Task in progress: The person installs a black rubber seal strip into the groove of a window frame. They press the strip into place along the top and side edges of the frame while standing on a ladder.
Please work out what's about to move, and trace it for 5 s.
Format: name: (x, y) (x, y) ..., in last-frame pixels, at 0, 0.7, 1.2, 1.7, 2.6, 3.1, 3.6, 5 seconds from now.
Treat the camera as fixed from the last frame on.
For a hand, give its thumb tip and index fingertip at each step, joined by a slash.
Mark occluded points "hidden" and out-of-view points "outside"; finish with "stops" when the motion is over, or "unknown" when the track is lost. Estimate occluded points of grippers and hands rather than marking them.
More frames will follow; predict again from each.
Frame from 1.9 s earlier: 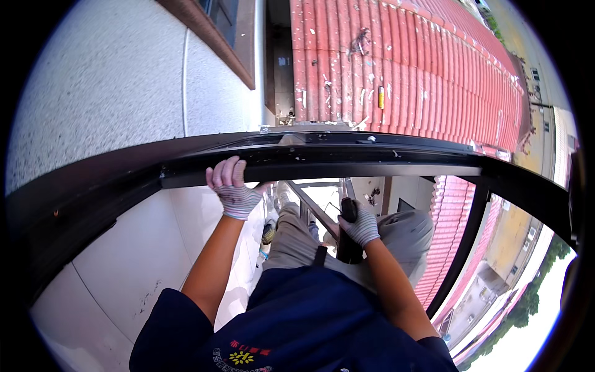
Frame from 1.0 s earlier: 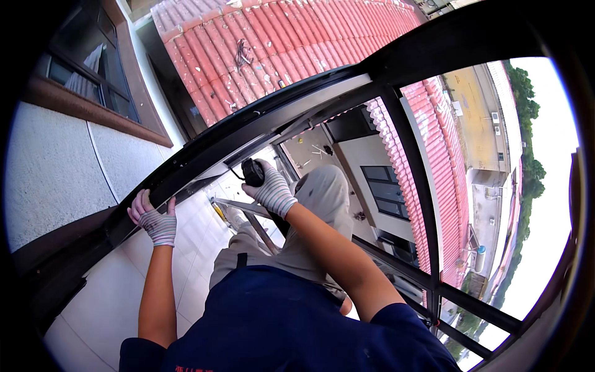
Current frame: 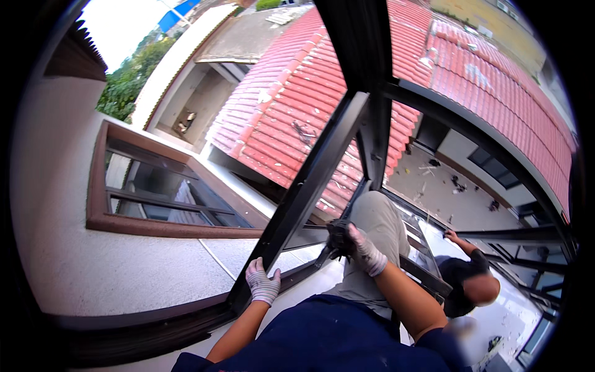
black tape measure: (339, 239) (347, 242) (348, 241) (352, 242) (324, 267) (316, 282) (324, 282) hidden
left hand: (279, 271)/(260, 257) (282, 269)/(265, 256) (285, 273)/(269, 260) (256, 199)/(253, 191) (320, 252)/(331, 249) (314, 271)/(323, 268) (315, 261)/(335, 267) (340, 293)/(342, 283)
right hand: (352, 224)/(330, 227) (354, 223)/(335, 224) (356, 227)/(340, 228) (357, 229)/(344, 229) (410, 214)/(410, 213) (438, 220)/(434, 217) (432, 217)/(429, 215) (366, 261)/(360, 244)

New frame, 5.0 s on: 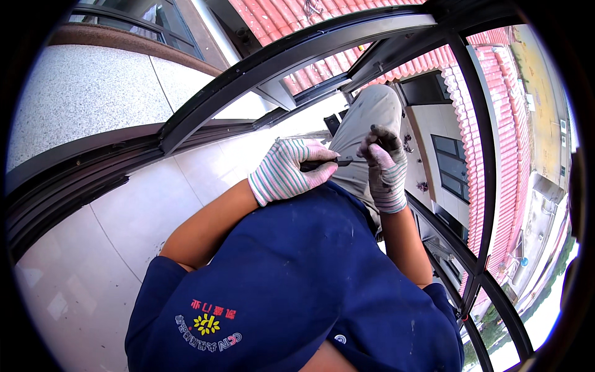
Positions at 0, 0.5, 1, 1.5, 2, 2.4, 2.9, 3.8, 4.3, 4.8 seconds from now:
black tape measure: hidden hidden hidden (192, 136) (187, 134) (253, 152) (259, 158) (270, 168) (267, 159) (245, 140)
small black plastic spacer: (330, 163) (320, 155) (306, 138) (189, 114) (184, 114) (271, 140) (283, 154) (289, 143) (284, 136) (255, 118)
left hand: (331, 168)/(337, 157) (325, 164)/(328, 151) (306, 144)/(310, 135) (185, 113)/(190, 116) (179, 114)/(185, 118) (261, 138)/(263, 141) (279, 154)/(281, 155) (278, 152)/(284, 148) (277, 140)/(278, 139) (249, 122)/(251, 121)
right hand: (372, 149)/(373, 127) (341, 157)/(339, 144) (328, 140)/(327, 130) (348, 132)/(345, 128) (341, 128)/(340, 124) (303, 140)/(304, 129) (288, 160)/(287, 147) (293, 147)/(298, 137) (292, 145)/(293, 138) (302, 142)/(302, 138)

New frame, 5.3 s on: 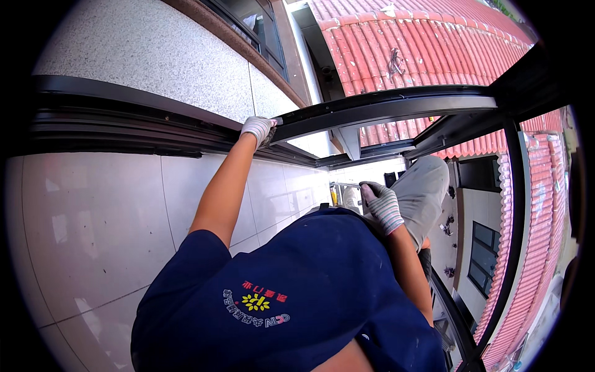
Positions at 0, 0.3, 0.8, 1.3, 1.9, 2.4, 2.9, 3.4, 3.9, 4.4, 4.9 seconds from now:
black tape measure: (269, 137) hidden hidden hidden hidden hidden hidden hidden hidden (331, 199) (305, 151)
small black plastic spacer: hidden hidden hidden hidden (366, 183) (353, 199) (353, 189) (355, 188) (354, 192) (370, 180) (404, 165)
left hand: (271, 123)/(269, 127) (275, 126)/(266, 131) (269, 127)/(266, 126) (269, 137)/(271, 128) (294, 144)/(296, 139) (346, 202)/(350, 199) (349, 200)/(353, 197) (348, 191)/(353, 191) (348, 193)/(349, 195) (341, 186)/(339, 192) (313, 127)/(314, 138)
right hand: (360, 187)/(360, 185) (363, 186)/(362, 185) (363, 185)/(363, 182) (360, 184)/(361, 182) (366, 189)/(363, 177) (355, 205)/(353, 187) (356, 196)/(353, 178) (354, 195)/(352, 180) (352, 198)/(353, 188) (364, 184)/(366, 172) (406, 172)/(409, 162)

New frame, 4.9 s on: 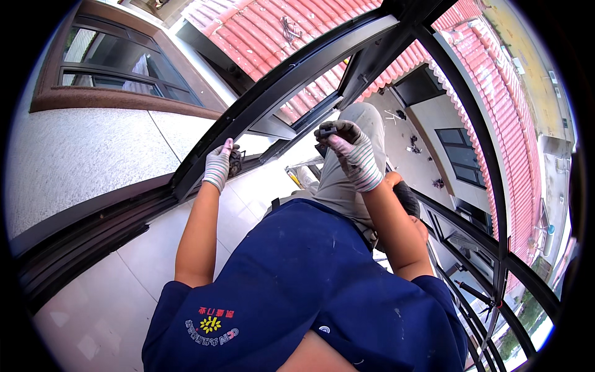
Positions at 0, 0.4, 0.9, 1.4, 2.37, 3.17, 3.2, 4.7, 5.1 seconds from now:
black tape measure: (234, 164) (228, 161) (228, 165) (229, 166) (230, 167) (225, 173) (226, 169) hidden hidden
small black plastic spacer: (326, 132) (340, 109) (348, 76) (376, 20) (369, 21) hidden hidden hidden hidden
left hand: (229, 138)/(236, 146) (222, 136)/(231, 148) (223, 139)/(232, 152) (223, 141)/(233, 155) (221, 143)/(230, 157) (213, 146)/(224, 158) (214, 145)/(225, 158) (216, 157)/(190, 167) (213, 154)/(193, 162)
right hand: (331, 138)/(330, 127) (348, 116)/(343, 103) (358, 78)/(355, 66) (372, 23)/(374, 21) (365, 25)/(369, 23) (351, 28)/(361, 25) (351, 28)/(361, 26) (366, 89)/(362, 81) (370, 96)/(368, 88)

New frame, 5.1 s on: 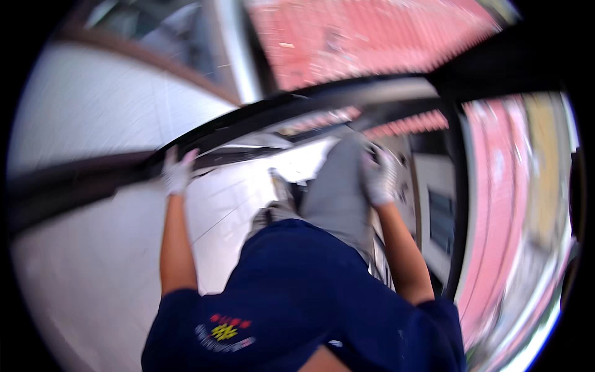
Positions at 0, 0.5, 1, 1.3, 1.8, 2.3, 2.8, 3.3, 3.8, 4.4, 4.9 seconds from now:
black tape measure: hidden (253, 200) (349, 217) (346, 219) (411, 235) (394, 255) (377, 274) (362, 286) (349, 277) (341, 276) (337, 273)
left hand: (196, 150)/(177, 148) (262, 175)/(263, 177) (353, 210)/(355, 205) (350, 216)/(350, 206) (241, 203)/(247, 196) (194, 187)/(197, 184) (221, 191)/(219, 185) (208, 159)/(200, 140) (175, 130)/(179, 136) (202, 161)/(194, 137) (206, 152)/(196, 134)
right hand: (368, 157)/(370, 148) (370, 235)/(369, 233) (331, 234)/(363, 192) (335, 232)/(356, 186) (414, 230)/(413, 228) (486, 286)/(487, 281) (374, 264)/(372, 269) (361, 276)/(361, 279) (345, 266)/(348, 268) (338, 271)/(340, 270) (334, 268)/(336, 267)

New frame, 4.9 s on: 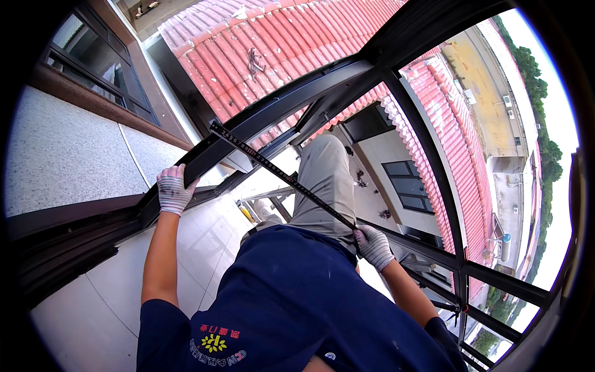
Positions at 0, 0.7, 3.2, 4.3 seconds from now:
black tape measure: (360, 236) (359, 239) (518, 197) (297, 194)
long black trim strip: (258, 123) (327, 137) hidden hidden
left hand: (197, 180)/(183, 164) (230, 181)/(225, 163) (193, 223)/(193, 216) (157, 200)/(156, 202)
right hand: (356, 233)/(356, 233) (355, 233)/(354, 232) (505, 178)/(504, 176) (270, 205)/(273, 205)

